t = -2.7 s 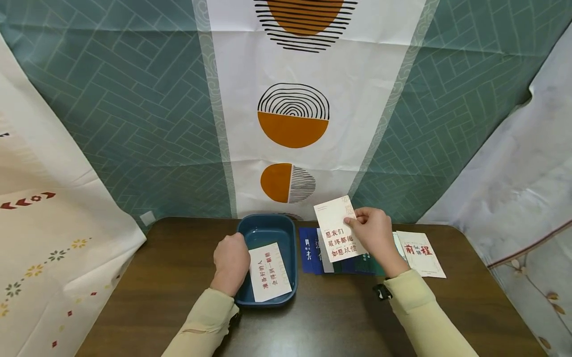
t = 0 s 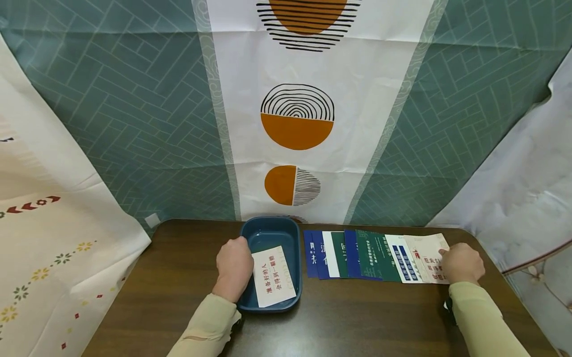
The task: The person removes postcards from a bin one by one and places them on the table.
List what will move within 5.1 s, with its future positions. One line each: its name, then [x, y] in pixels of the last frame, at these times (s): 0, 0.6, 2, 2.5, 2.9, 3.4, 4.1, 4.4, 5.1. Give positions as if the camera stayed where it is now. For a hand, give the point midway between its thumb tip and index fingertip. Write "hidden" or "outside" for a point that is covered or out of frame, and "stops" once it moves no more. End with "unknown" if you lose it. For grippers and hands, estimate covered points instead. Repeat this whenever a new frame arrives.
right hand: [447, 255] [426, 233] [266, 245] [263, 258] [264, 260] [263, 262] [268, 263] [272, 262] [273, 260]

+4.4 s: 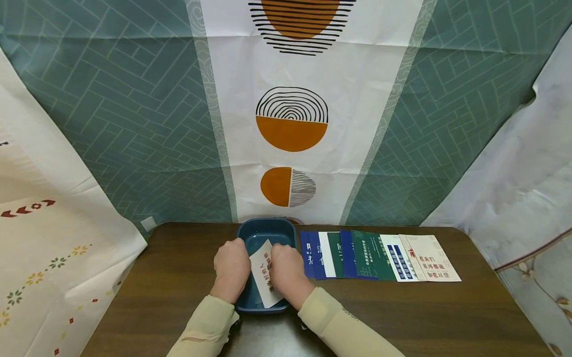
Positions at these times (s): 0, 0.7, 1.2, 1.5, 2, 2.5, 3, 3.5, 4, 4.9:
white postcard with two lines of red text: [267, 274] [268, 273] [269, 270] [291, 252] [348, 233] [399, 231] [449, 241] [444, 253] [440, 256] [439, 259]
right hand: [269, 263] [270, 261] [269, 255] [292, 238] [352, 219] [411, 217] [462, 227] [454, 240] [448, 244] [440, 237]

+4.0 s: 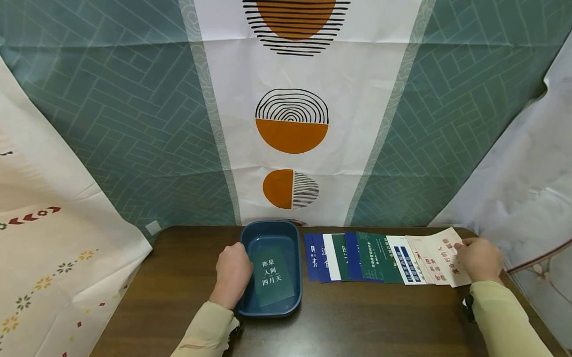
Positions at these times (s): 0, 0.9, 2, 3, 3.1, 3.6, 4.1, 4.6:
right hand: [457, 245] [449, 238] [291, 236] [264, 267] [263, 268] [265, 271] stops

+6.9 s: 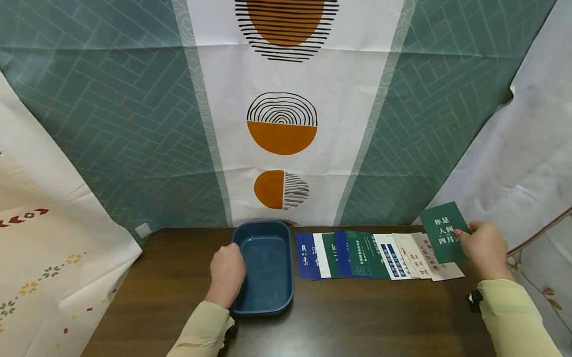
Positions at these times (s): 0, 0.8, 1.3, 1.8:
dark green postcard with white text: [447, 233] [442, 249] [441, 250] [440, 254]
right hand: [456, 233] [452, 247] [452, 251] [451, 257]

